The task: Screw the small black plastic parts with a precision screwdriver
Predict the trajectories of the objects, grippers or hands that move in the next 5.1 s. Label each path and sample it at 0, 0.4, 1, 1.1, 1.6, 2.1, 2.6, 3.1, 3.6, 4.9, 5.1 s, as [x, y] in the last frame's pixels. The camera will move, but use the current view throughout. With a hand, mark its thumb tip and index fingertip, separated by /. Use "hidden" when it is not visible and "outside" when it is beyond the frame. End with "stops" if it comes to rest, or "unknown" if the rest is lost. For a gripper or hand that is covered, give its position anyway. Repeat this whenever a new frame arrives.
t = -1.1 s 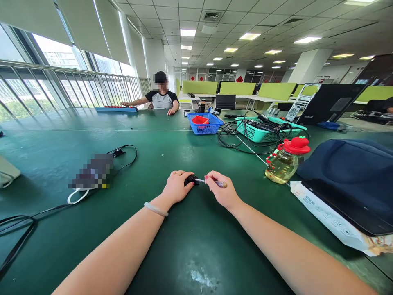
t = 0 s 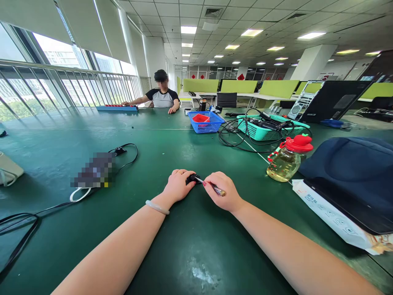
precision screwdriver: [212, 187] [204, 197] [205, 196] [204, 196] [209, 188] [206, 193] [203, 199] [203, 200] [205, 195] [206, 189] [207, 191]
right hand: [204, 182]/[205, 190] [196, 195]/[199, 198] [196, 195]/[199, 198] [195, 195]/[199, 198] [200, 185]/[202, 192] [196, 192]/[199, 196] [194, 201]/[198, 200] [194, 200]/[198, 201] [195, 194]/[199, 197] [197, 189]/[196, 188] [198, 190]/[199, 191]

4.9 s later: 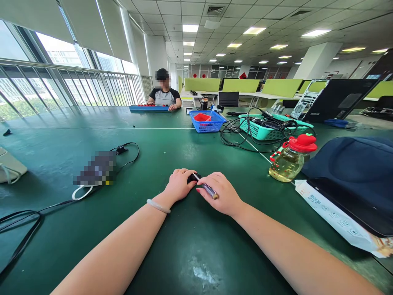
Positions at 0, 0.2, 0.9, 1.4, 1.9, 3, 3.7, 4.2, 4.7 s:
precision screwdriver: [208, 188] [209, 190] [209, 190] [207, 191] [209, 193] [206, 199] [204, 202] [207, 193] [209, 191]
right hand: [198, 188]/[197, 187] [199, 189]/[200, 190] [200, 187]/[201, 191] [198, 191]/[199, 194] [199, 190]/[201, 195] [199, 194]/[199, 197] [198, 199]/[201, 200] [194, 195]/[200, 196] [200, 188]/[205, 196]

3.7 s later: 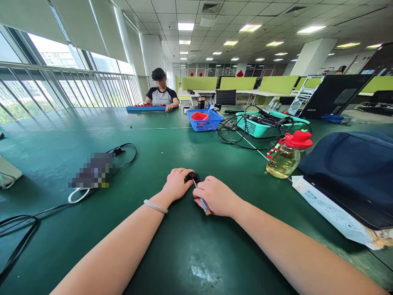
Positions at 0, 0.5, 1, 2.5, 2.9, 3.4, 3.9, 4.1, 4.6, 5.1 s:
precision screwdriver: [203, 201] [204, 192] [207, 190] [207, 190] [207, 189] [207, 188] [207, 187] [210, 185] [212, 178] [214, 176]
right hand: [196, 198]/[199, 200] [192, 195]/[198, 195] [197, 187]/[202, 195] [197, 187]/[202, 193] [198, 186]/[203, 194] [198, 184]/[201, 191] [198, 183]/[202, 191] [200, 180]/[203, 190] [205, 173]/[205, 183] [207, 169]/[207, 181]

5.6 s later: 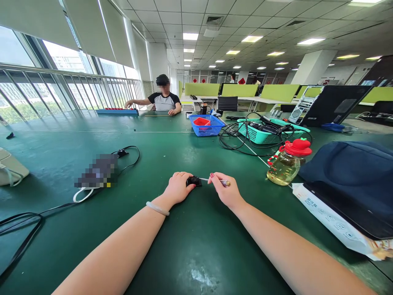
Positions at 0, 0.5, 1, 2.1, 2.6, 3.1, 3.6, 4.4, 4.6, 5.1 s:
precision screwdriver: [217, 181] [213, 187] [212, 190] [208, 196] [208, 195] [208, 194] [209, 194] [211, 191] [211, 190] [213, 186]
right hand: [210, 174]/[210, 186] [206, 181]/[206, 192] [203, 185]/[205, 196] [199, 192]/[203, 200] [200, 191]/[204, 199] [201, 190]/[204, 198] [202, 190]/[204, 197] [203, 187]/[205, 196] [204, 185]/[203, 193] [205, 183]/[205, 189]

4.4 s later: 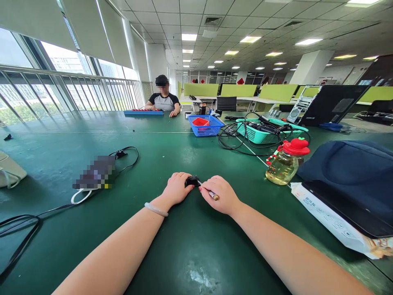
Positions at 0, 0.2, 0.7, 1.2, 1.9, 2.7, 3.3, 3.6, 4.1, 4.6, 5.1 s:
precision screwdriver: [209, 192] [210, 190] [212, 186] [214, 180] [215, 174] stops
right hand: [201, 188]/[204, 196] [202, 186]/[202, 193] [204, 183]/[203, 189] [207, 177]/[210, 180] [211, 169]/[215, 172] [215, 167]/[218, 165] [214, 170]/[215, 167] [215, 171]/[215, 166] [214, 167]/[215, 169] [215, 168]/[216, 166] [214, 171]/[215, 165]

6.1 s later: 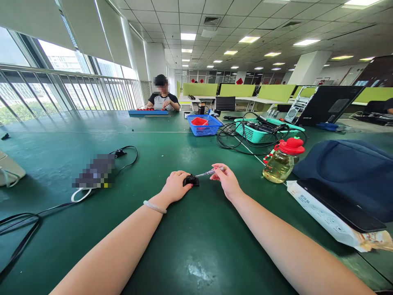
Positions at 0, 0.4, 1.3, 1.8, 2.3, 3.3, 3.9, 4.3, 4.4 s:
precision screwdriver: [211, 172] [211, 173] [211, 172] [210, 172] [205, 180] [210, 172] stops
right hand: [213, 166]/[212, 167] [213, 166]/[214, 169] [214, 166]/[214, 171] [211, 167]/[212, 171] [200, 178]/[200, 181] [214, 161]/[213, 170] stops

